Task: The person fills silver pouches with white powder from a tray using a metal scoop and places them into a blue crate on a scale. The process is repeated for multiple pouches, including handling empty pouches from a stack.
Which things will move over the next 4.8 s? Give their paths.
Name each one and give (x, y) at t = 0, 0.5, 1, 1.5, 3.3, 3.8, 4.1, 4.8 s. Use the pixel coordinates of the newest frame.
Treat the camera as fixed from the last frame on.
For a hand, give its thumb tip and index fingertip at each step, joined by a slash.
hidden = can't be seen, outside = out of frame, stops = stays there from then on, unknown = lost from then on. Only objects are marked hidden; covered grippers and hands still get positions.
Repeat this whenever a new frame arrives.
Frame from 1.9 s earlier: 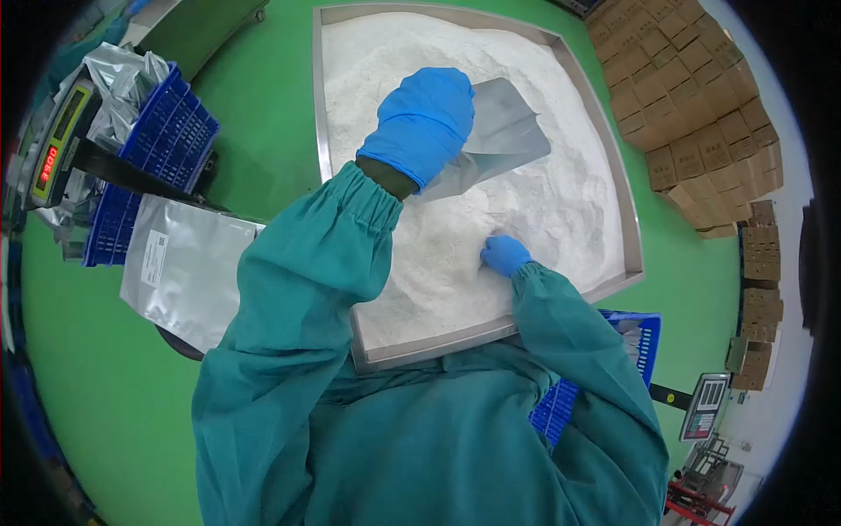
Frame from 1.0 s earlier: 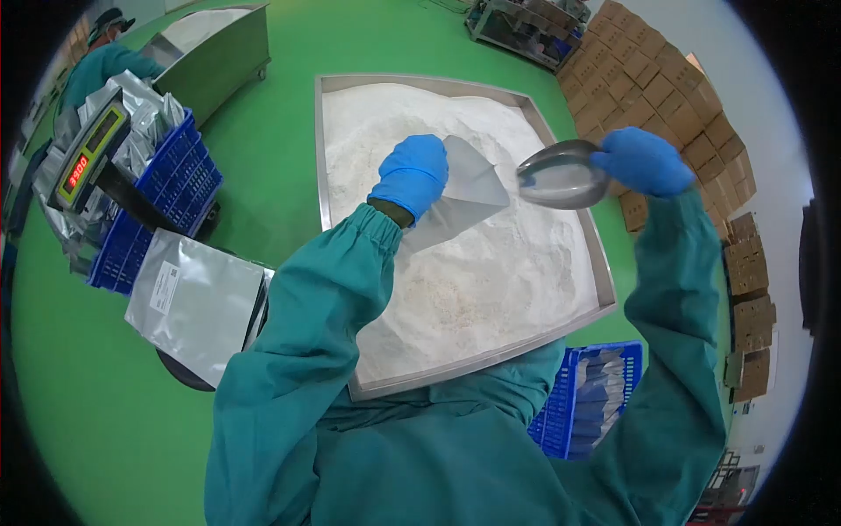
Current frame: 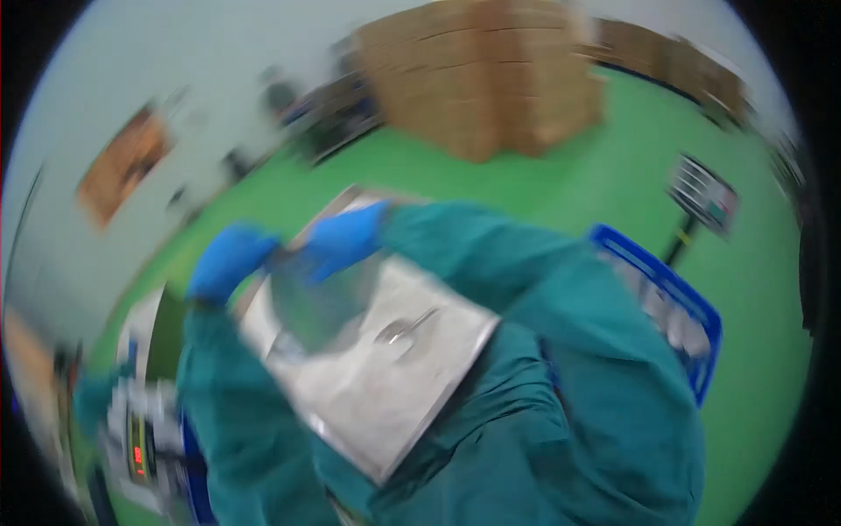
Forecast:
metal scoop: (398, 337) (398, 337) (398, 337) (398, 337) (398, 337) (398, 337) (398, 337) (379, 361)
silver pouch: (319, 297) (600, 261) (585, 325) (582, 318) (573, 316) hidden hidden hidden
silver pouch: hidden hidden hidden hidden (254, 478) (232, 462) (204, 409) (232, 381)
left hand: (259, 241)/(257, 249) (301, 247)/(301, 265) (338, 274)/(327, 263) (362, 278)/(351, 274) (272, 503)/(269, 506) (219, 487)/(219, 498) (206, 457)/(201, 459) (228, 400)/(223, 390)
right hand: (325, 276)/(316, 260) (591, 248)/(610, 243) (587, 319)/(592, 326) (574, 322)/(579, 332) (572, 335)/(575, 334) (590, 323)/(588, 329) (522, 268)/(518, 263) (373, 366)/(375, 362)

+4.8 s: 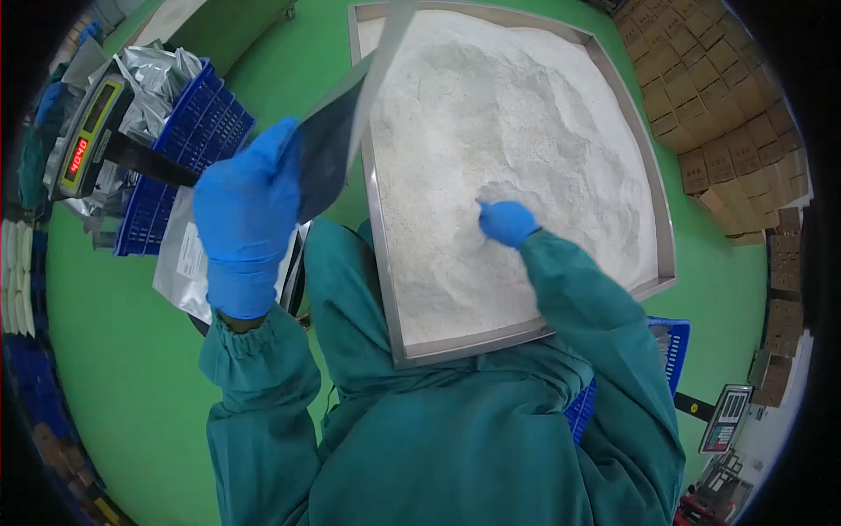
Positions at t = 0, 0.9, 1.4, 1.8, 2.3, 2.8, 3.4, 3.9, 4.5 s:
metal scoop: (482, 210) (596, 158) (513, 249) (616, 157) (596, 195) (583, 219) (622, 145) (529, 246) (529, 246)
silver pouch: (344, 125) (561, 197) (505, 151) (514, 158) (506, 152) (498, 145) (498, 156) (561, 173) (623, 358)
left hand: (288, 150)/(293, 123) (548, 140)/(539, 136) (481, 110)/(468, 114) (492, 112)/(480, 117) (481, 108)/(468, 115) (475, 97)/(462, 105) (475, 105)/(464, 112) (500, 93)/(467, 105) (622, 379)/(576, 389)
right hand: (482, 216)/(485, 212) (641, 166)/(645, 165) (510, 260)/(514, 260) (667, 163)/(667, 176) (628, 195)/(633, 194) (626, 212)/(622, 213) (664, 133)/(676, 136) (632, 131)/(627, 157) (688, 349)/(680, 361)

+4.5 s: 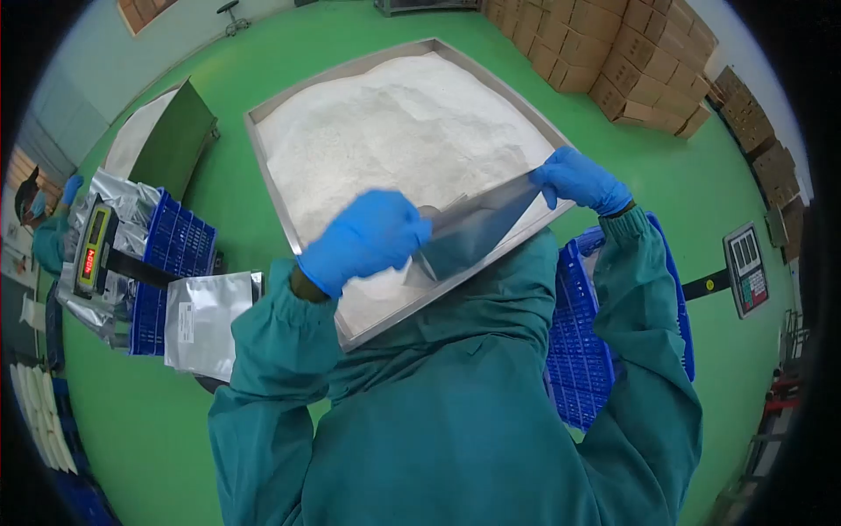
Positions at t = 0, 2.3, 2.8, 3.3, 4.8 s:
metal scoop: (428, 214) (428, 214) (428, 214) (412, 225) hidden
silver pouch: (478, 230) (604, 320) stops
left hand: (427, 223)/(397, 253) (481, 203)/(461, 159) (243, 334)/(231, 333) (236, 330)/(231, 330) unknown
right hand: (536, 181)/(552, 202) (568, 175)/(526, 157) (462, 175)/(465, 189) (429, 217)/(437, 210) unknown

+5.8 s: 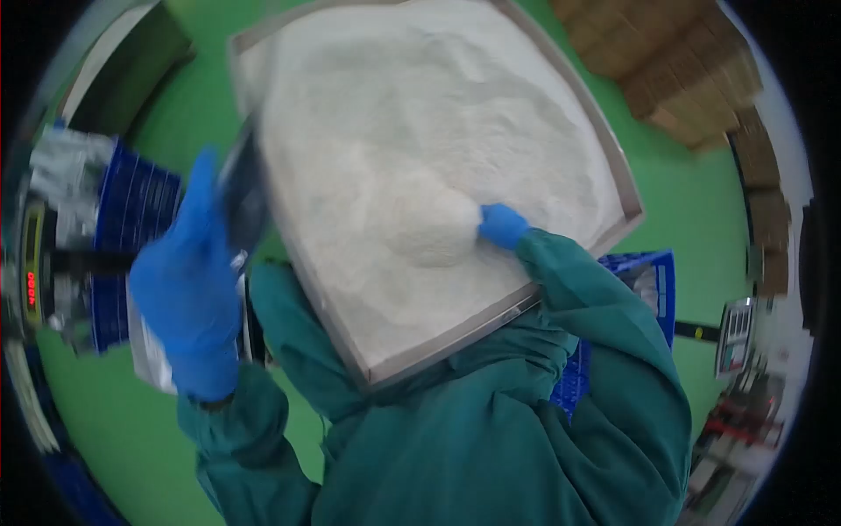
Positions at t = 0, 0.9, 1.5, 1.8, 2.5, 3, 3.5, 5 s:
metal scoop: (447, 221) (585, 128) (544, 182) (472, 118) (464, 230) (478, 94) (461, 198) (461, 198)
silver pouch: (247, 164) (398, 184) (378, 160) (404, 212) (373, 160) (385, 210) (414, 213) (753, 451)
left hand: (218, 206)/(212, 163) (375, 111)/(373, 117) (356, 102)/(346, 115) (383, 120)/(372, 131) (358, 111)/(346, 126) (366, 115)/(356, 127) (366, 172)/(344, 173) (764, 173)/(714, 156)
right hand: (481, 226)/(479, 220) (621, 142)/(631, 138) (577, 181)/(578, 190) (517, 106)/(533, 102) (486, 234)/(489, 231) (521, 73)/(546, 71) (456, 127)/(474, 139) (754, 435)/(755, 419)

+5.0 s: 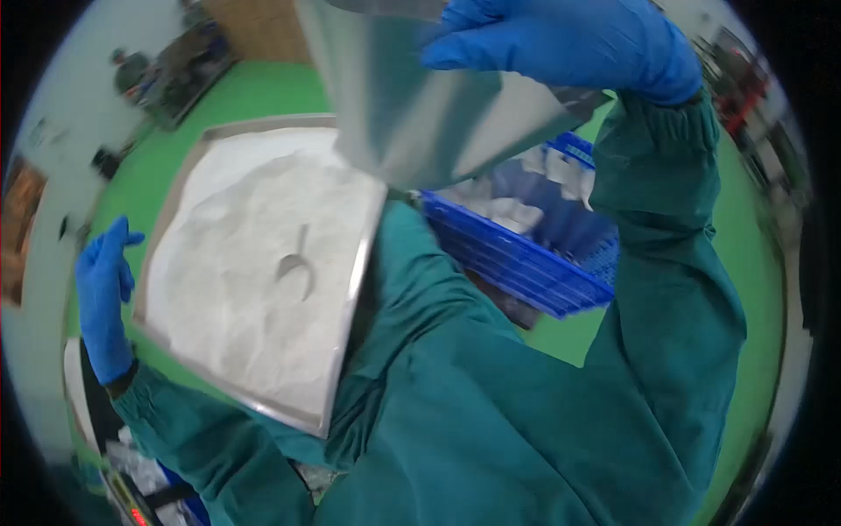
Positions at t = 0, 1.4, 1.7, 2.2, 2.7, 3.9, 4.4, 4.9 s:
metal scoop: (296, 274) (296, 274) (296, 274) (296, 274) hidden (280, 269) (224, 255) (295, 295)
silver pouch: (427, 99) (545, 240) (535, 238) (525, 233) (570, 169) hidden hidden hidden
silver pouch: (236, 489) (236, 489) (236, 489) (236, 489) (236, 489) (236, 489) (232, 491) (156, 400)
left hand: (117, 223)/(130, 242) (453, 164)/(435, 143) (448, 159)/(435, 146) (444, 152)/(422, 137) (402, 189)/(347, 132) (254, 483)/(249, 481) (258, 493)/(256, 498) (170, 436)/(153, 425)
right hand: (441, 86)/(460, 75) (535, 222)/(530, 241) (492, 217)/(488, 235) (525, 206)/(521, 225) (418, 158)/(379, 155) (273, 250)/(266, 243) (239, 251)/(224, 249) (296, 283)/(294, 279)

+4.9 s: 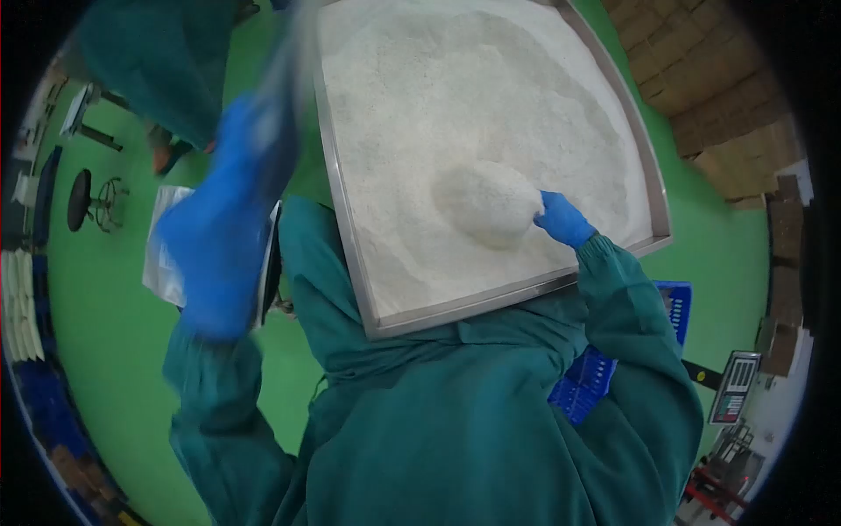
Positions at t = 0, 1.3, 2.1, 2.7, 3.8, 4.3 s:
metal scoop: (502, 203) (535, 208) (547, 200) (606, 107) (536, 199) (536, 199)
silver pouch: (282, 92) (478, 105) (489, 109) (479, 108) (620, 234) (689, 313)
left hand: (247, 170)/(242, 126) (449, 49)/(435, 60) (464, 65)/(449, 75) (460, 56)/(446, 65) (561, 271)/(515, 265) (780, 274)/(764, 282)
right hand: (533, 213)/(530, 203) (571, 206)/(568, 201) (561, 192)/(564, 190) (647, 106)/(650, 120) (674, 256)/(664, 249) (740, 348)/(739, 316)

